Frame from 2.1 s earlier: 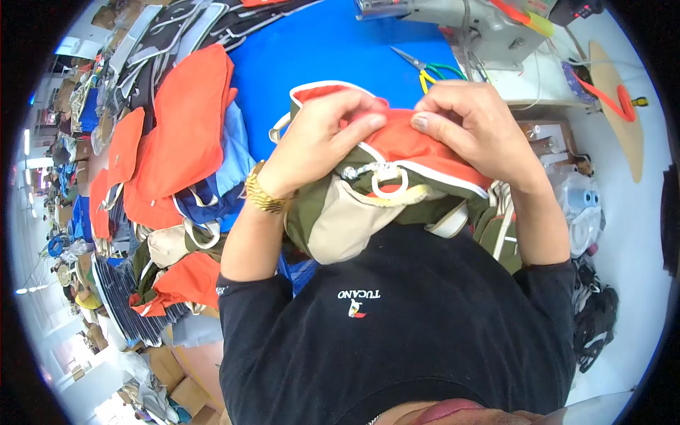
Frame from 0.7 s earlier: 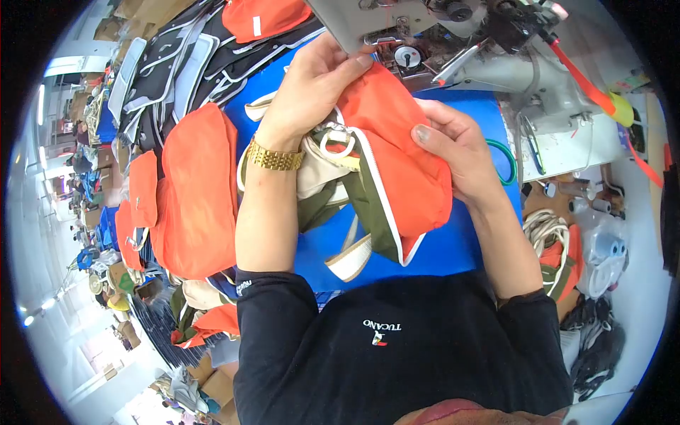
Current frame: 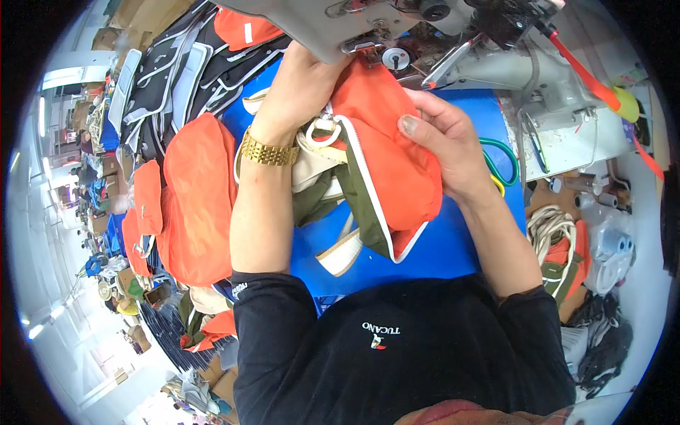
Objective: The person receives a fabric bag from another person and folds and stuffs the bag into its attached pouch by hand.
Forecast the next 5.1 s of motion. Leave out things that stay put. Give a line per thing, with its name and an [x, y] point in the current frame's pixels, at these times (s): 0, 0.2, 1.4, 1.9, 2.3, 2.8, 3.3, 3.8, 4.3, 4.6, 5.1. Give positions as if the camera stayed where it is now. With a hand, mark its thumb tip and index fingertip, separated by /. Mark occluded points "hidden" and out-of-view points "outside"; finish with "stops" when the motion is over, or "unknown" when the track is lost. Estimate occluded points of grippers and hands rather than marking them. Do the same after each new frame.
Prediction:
olive, orange and cream fabric bag: [367, 159] [366, 161] [372, 159] [370, 155] [325, 153] [341, 154] [338, 149] [342, 146] [344, 146] [339, 145] [332, 145]
left hand: [353, 48]/[360, 40] [355, 48]/[362, 39] [351, 40]/[358, 34] [345, 41]/[348, 30] [406, 146]/[403, 108] [383, 127]/[390, 97] [381, 120]/[385, 90] [378, 114]/[383, 86] [375, 103]/[373, 78] [373, 98]/[368, 73] [374, 96]/[365, 66]
right hand: [403, 120]/[384, 93] [402, 121]/[384, 92] [405, 116]/[384, 92] [401, 117]/[381, 92] [402, 124]/[382, 94] [400, 118]/[378, 90] [403, 115]/[377, 90] [403, 112]/[376, 87] [397, 110]/[374, 85] [393, 111]/[371, 87] [387, 107]/[370, 97]

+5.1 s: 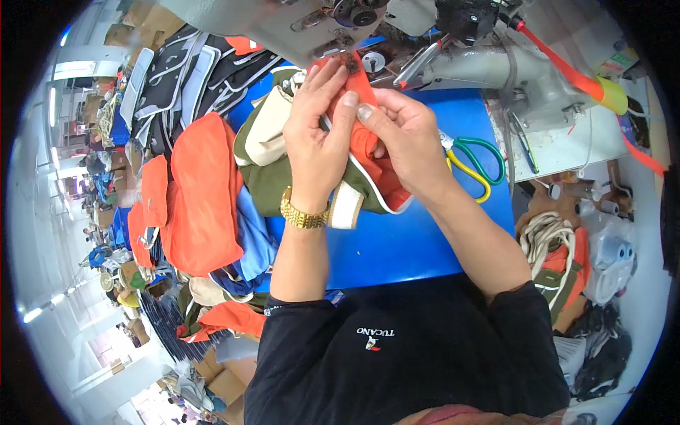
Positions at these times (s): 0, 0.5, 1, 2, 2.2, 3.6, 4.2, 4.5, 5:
olive, orange and cream fabric bag: [313, 140] [300, 137] [282, 141] [281, 137] [288, 136] [298, 292] [347, 321] [343, 314] [341, 318]
left hand: [352, 96]/[344, 70] [340, 76]/[338, 59] [367, 99]/[339, 71] [344, 94]/[337, 72] [338, 107]/[340, 87] [268, 282]/[267, 267] [360, 315]/[355, 275] [336, 303]/[346, 286] [360, 304]/[371, 270]

